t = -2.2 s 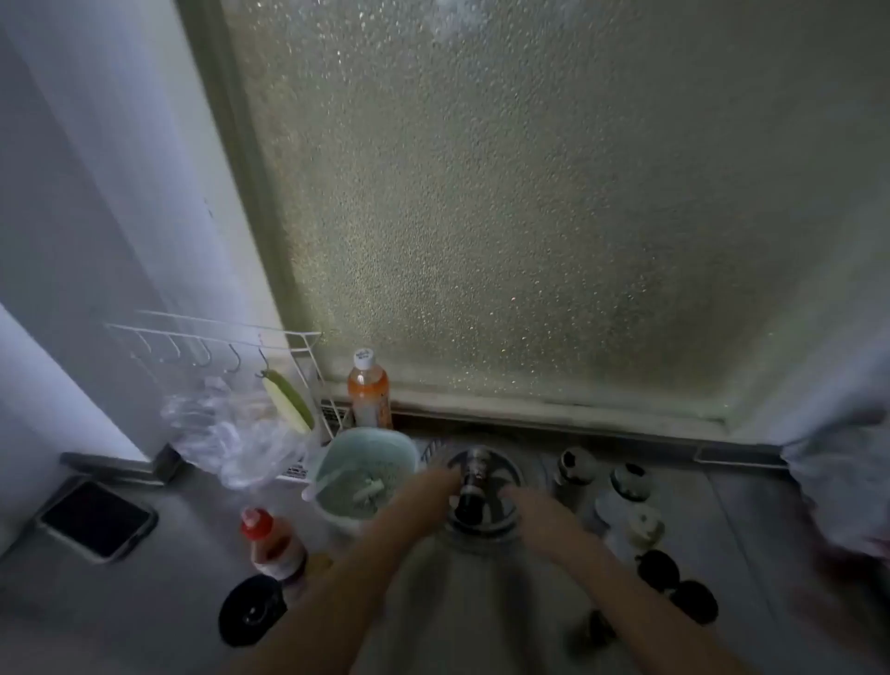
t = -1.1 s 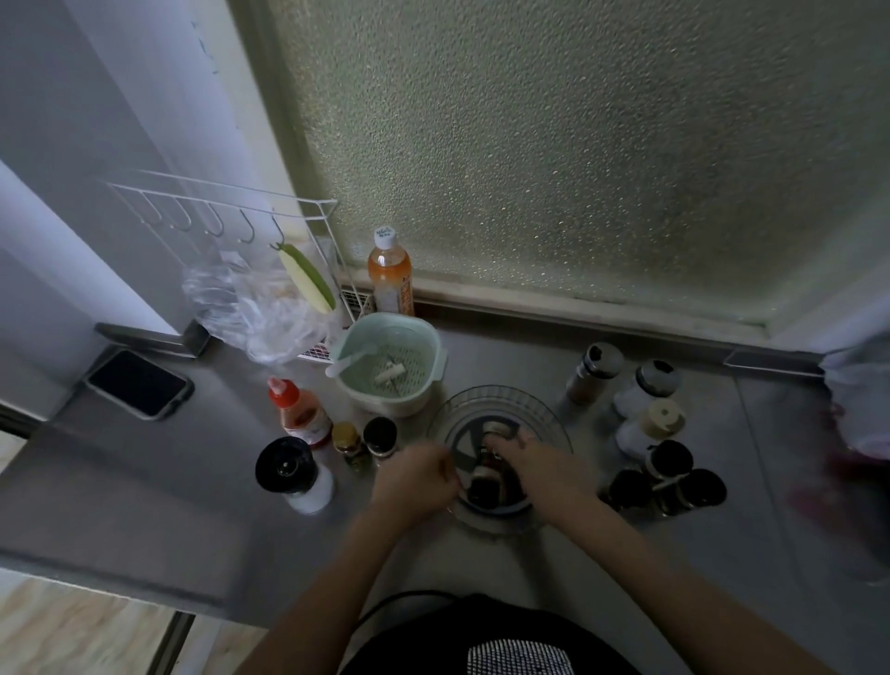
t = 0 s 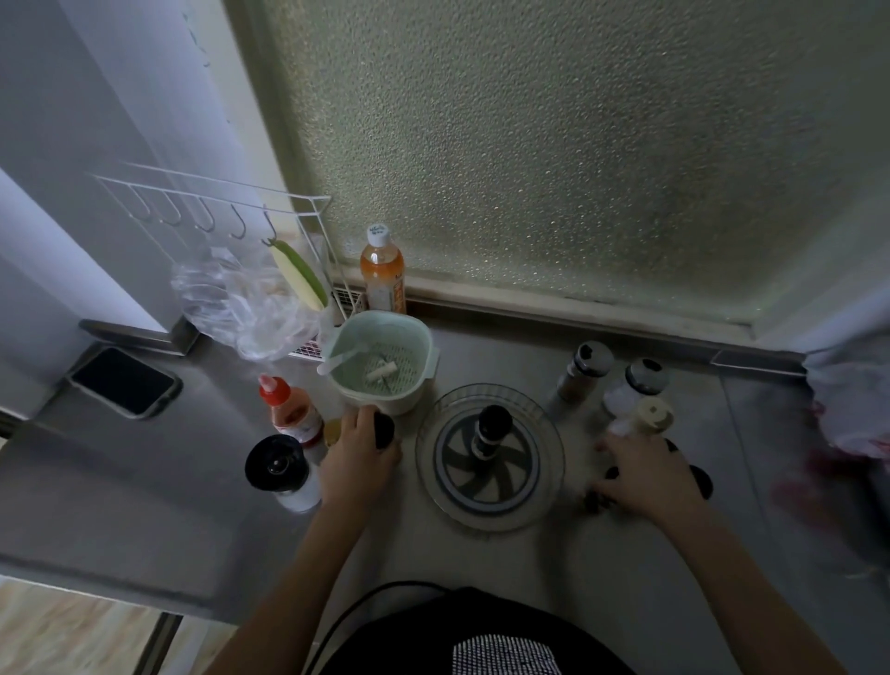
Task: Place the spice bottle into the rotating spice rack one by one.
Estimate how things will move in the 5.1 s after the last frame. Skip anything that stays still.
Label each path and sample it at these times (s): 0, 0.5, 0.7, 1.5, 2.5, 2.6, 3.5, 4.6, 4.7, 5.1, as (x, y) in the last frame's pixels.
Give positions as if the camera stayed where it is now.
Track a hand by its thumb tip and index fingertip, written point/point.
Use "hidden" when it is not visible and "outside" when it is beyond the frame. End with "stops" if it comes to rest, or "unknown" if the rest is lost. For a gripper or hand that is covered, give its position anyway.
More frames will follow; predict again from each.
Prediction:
black-capped spice bottle: (488, 433) (488, 433) (488, 433) (474, 389) (497, 390) stops
black-capped spice bottle: (382, 437) (441, 434) (442, 426) (466, 397) stops
black-capped bottle of red spice: (601, 494) (590, 487) (588, 486) hidden (549, 398) (537, 399) (503, 391) stops
cream-capped white bottle: (642, 420) (642, 420) (642, 420) (642, 420) (642, 420) (642, 420) (626, 433) (525, 410) stops
black-capped spice bottle: (657, 455) (657, 455) (657, 455) (657, 455) (657, 455) (657, 455) (657, 455) (641, 468) (632, 463) (543, 421)
left hand: (397, 438)/(380, 422) (453, 435)/(438, 402) (447, 429)/(438, 391) (440, 475)/(422, 455) (450, 481)/(416, 433) (436, 483)/(406, 435) (424, 472)/(417, 454) (426, 484)/(417, 473) (428, 489)/(416, 489) (425, 486)/(420, 461)
right hand: (588, 478)/(597, 445) (589, 483)/(588, 458) (576, 488)/(581, 454) (468, 398)/(473, 372) (544, 406)/(550, 375) (529, 409)/(536, 377) (621, 423)/(635, 396) (652, 459)/(641, 451) (634, 451)/(632, 439) (528, 423)/(529, 397)

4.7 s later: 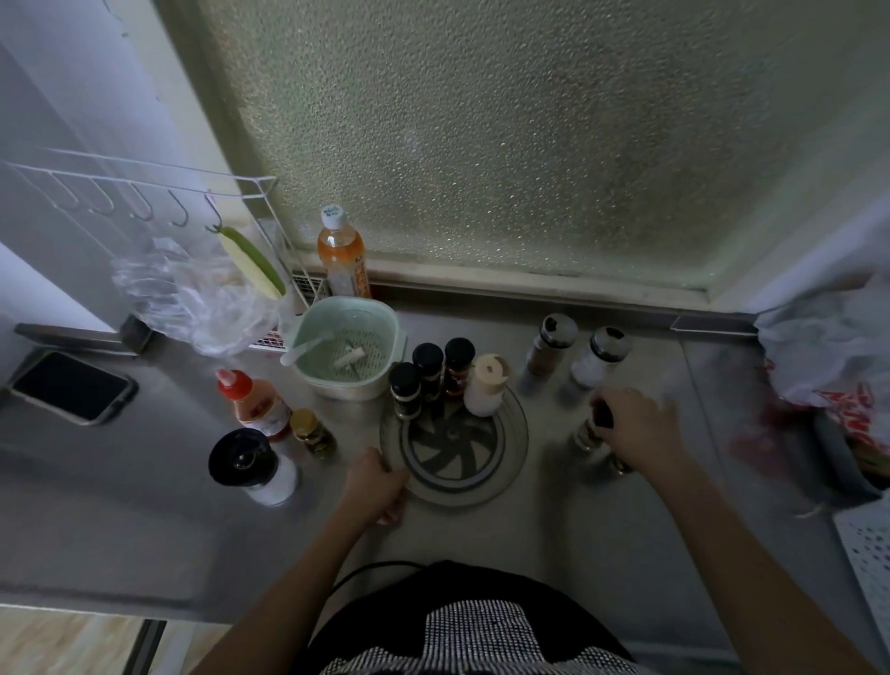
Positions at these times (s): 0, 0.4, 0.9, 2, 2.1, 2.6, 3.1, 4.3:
black-capped spice bottle: (592, 427) (498, 392) (430, 355) stops
gray-lidded shaker of brown spice: (551, 344) (551, 344) (551, 344) (545, 342) (547, 342) (536, 346) (493, 381) (443, 373)
gray-lidded shaker of white seasoning: (599, 356) (599, 356) (599, 356) (599, 356) (599, 356) (599, 356) (599, 356) (511, 393)
left hand: (403, 471)/(391, 473) (400, 469)/(393, 445) (399, 462)/(387, 424) (394, 476)/(390, 464) (387, 470)/(388, 466) (399, 474)/(385, 434) (397, 479)/(387, 439) (410, 487)/(390, 441)
right hand: (601, 418)/(598, 407) (497, 399)/(498, 373) (605, 406)/(630, 387) (526, 363)/(539, 309) (546, 351)/(554, 296) (522, 359)/(531, 325) (485, 396)/(489, 356) (504, 412)/(499, 360)

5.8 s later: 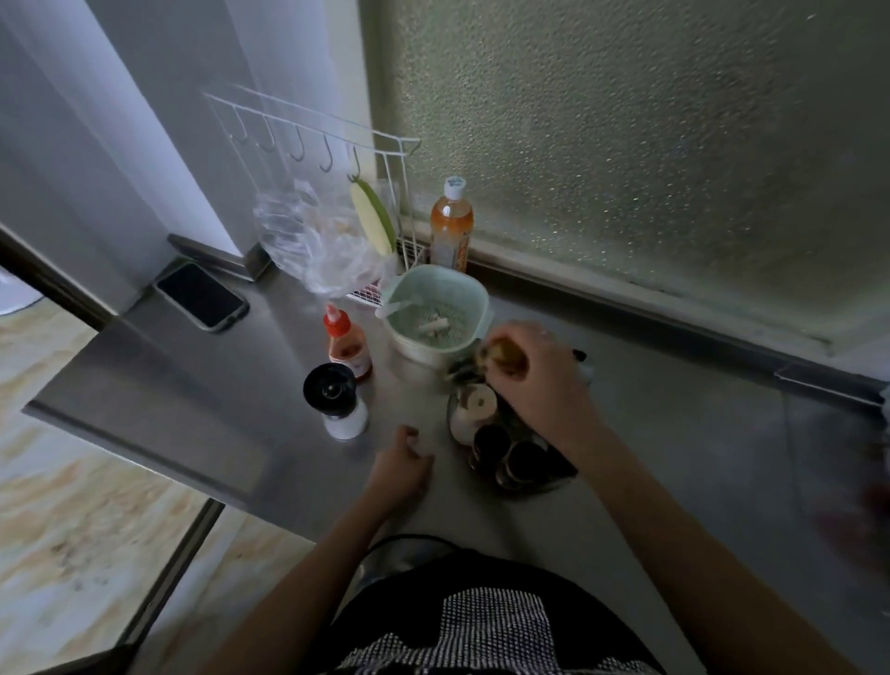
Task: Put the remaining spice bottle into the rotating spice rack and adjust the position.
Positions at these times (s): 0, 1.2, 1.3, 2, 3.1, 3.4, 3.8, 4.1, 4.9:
small yellow-capped bottle: (488, 362) (589, 386) stops
black-topped salt grinder: (337, 399) (330, 401) (332, 401) (499, 362) (523, 382) stops
red-capped sauce bottle: (348, 345) (348, 345) (348, 345) (348, 345) (348, 345) (343, 350) (444, 310) (655, 381) (621, 403)
right hand: (486, 365)/(486, 342) (343, 431)/(306, 382) (334, 432)/(310, 382) (502, 373)/(519, 329) (446, 344)/(446, 305) (344, 333)/(313, 301) (465, 302)/(475, 269) (691, 364)/(710, 336) (637, 395)/(652, 369)

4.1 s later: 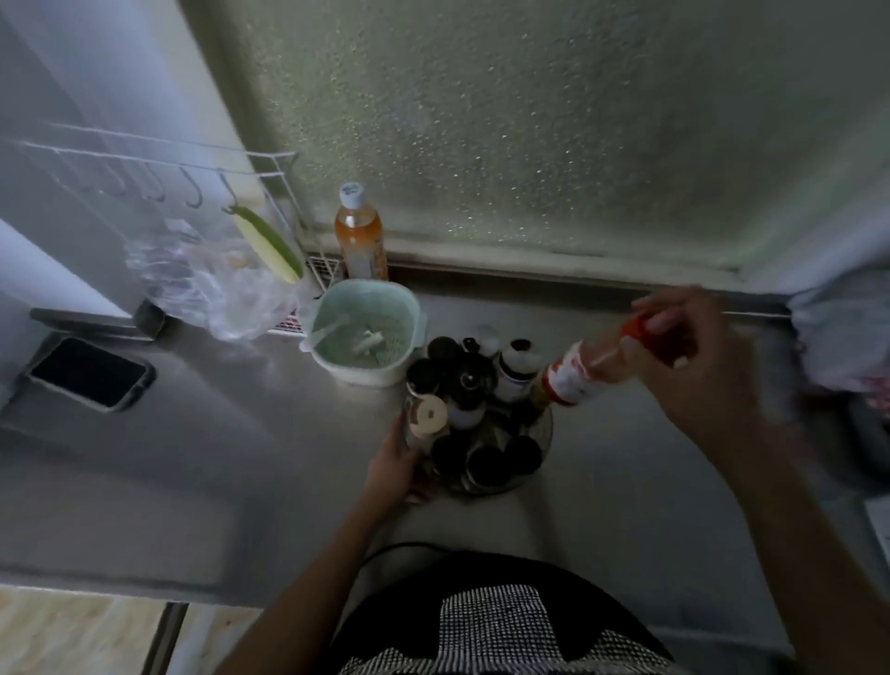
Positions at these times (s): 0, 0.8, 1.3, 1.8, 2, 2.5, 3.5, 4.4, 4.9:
black-capped spice bottle: (421, 380) (421, 380) (421, 380) (421, 380) (421, 380) (421, 380) (421, 380) (426, 412) (427, 427)
black-capped spice bottle: (444, 355) (444, 355) (444, 355) (444, 355) (444, 355) (444, 355) (444, 355) (422, 381) (416, 389)
small yellow-capped bottle: (534, 402) (534, 402) (534, 402) (534, 402) (549, 378) (545, 393) (519, 353) stops
red-capped sauce bottle: (595, 360) (579, 388) (523, 409) (516, 418) stops
left hand: (426, 441)/(408, 406) (421, 444)/(404, 409) (422, 442)/(407, 409) (421, 444)/(405, 410) (421, 442)/(403, 411) (421, 438)/(407, 409) (404, 446)/(408, 405) (441, 394)/(425, 359) (431, 399)/(426, 392)
right hand: (624, 341)/(636, 307) (581, 377)/(589, 349) (527, 409)/(526, 390) (568, 344)/(555, 337) (522, 389)/(539, 378) (539, 413)/(556, 374) (553, 379)/(533, 343) (480, 390)/(466, 348) (458, 399)/(452, 369)

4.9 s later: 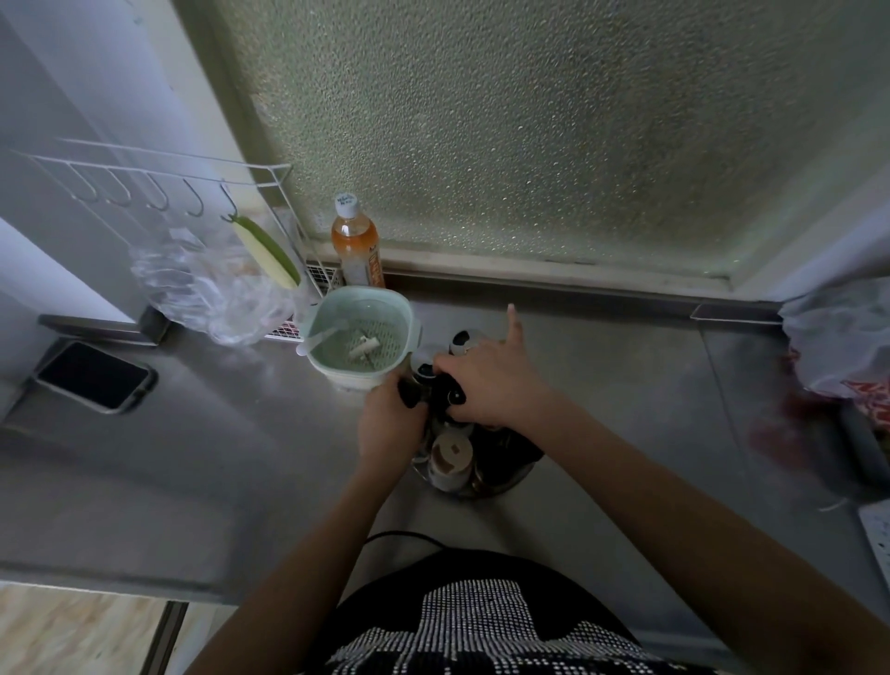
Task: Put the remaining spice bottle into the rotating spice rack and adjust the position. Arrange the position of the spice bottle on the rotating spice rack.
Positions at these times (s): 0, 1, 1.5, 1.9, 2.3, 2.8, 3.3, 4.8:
cream-capped white bottle: (451, 459) (451, 459) (451, 459) (451, 459) (451, 459) (451, 459) (451, 459) (550, 382)
black-capped spice bottle: (419, 429) (330, 476) (335, 481) (353, 478) (373, 476) (383, 476) (382, 482) (387, 485)
black-capped spice bottle: (412, 394) (330, 436) (335, 440) (355, 436) (379, 432) (394, 427) stops
small yellow-capped bottle: (505, 355) (505, 355) (505, 355) (505, 355) (508, 367) (512, 381) (516, 393) (477, 443)
black-topped salt grinder: (448, 395) (421, 410) (405, 425) (419, 402) stops
red-capped sauce bottle: (489, 411) (489, 411) (489, 411) (489, 411) (529, 396) (474, 397) stops
left hand: (423, 402)/(418, 394) (366, 413)/(363, 390) (371, 420)/(372, 397) (379, 419)/(380, 394) (390, 420)/(388, 389) (399, 420)/(402, 389) (402, 424)/(401, 388) (411, 419)/(413, 391)
right hand: (448, 401)/(443, 373) (420, 419)/(398, 367) (411, 432)/(392, 384) (477, 366)/(477, 339) (531, 379)/(532, 363) (483, 397)/(480, 360) (512, 401)/(521, 378) (537, 370)/(568, 345)

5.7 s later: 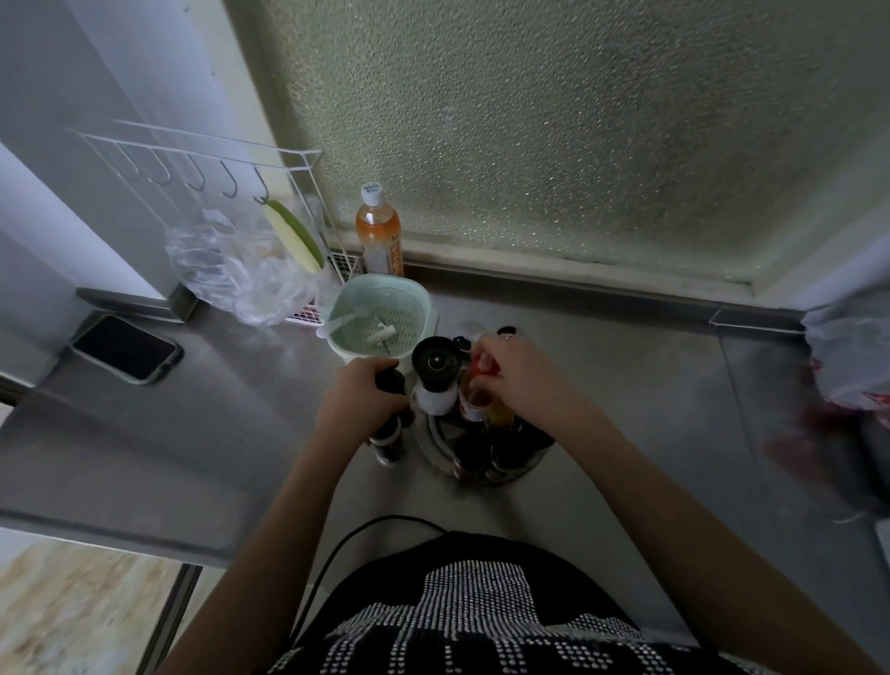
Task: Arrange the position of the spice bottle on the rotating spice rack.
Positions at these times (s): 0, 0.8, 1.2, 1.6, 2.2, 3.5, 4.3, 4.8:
black-capped spice bottle: (387, 440) (379, 443) (383, 454) (382, 448) (447, 370) (444, 409) (460, 398) (473, 385)
black-capped spice bottle: (395, 392) (387, 396) (390, 403) (390, 390) (517, 371) (498, 403) stops
small yellow-capped bottle: (499, 416) (499, 416) (499, 416) (499, 416) (499, 416) (499, 416) (532, 426) (534, 445)
red-capped sauce bottle: (477, 385) (426, 403) (427, 377) stops
left hand: (402, 402)/(407, 373) (397, 402)/(388, 375) (401, 413)/(392, 385) (402, 412)/(392, 369) (486, 337)/(479, 307) (429, 416)/(450, 398) (454, 407)/(471, 395) (459, 436)/(451, 409)
right hand: (472, 379)/(476, 363) (433, 396)/(428, 384) (448, 364)/(430, 322) (400, 413)/(374, 356) (503, 382)/(523, 347) (485, 411)/(478, 377) (533, 423)/(548, 399) (527, 449)/(538, 421)

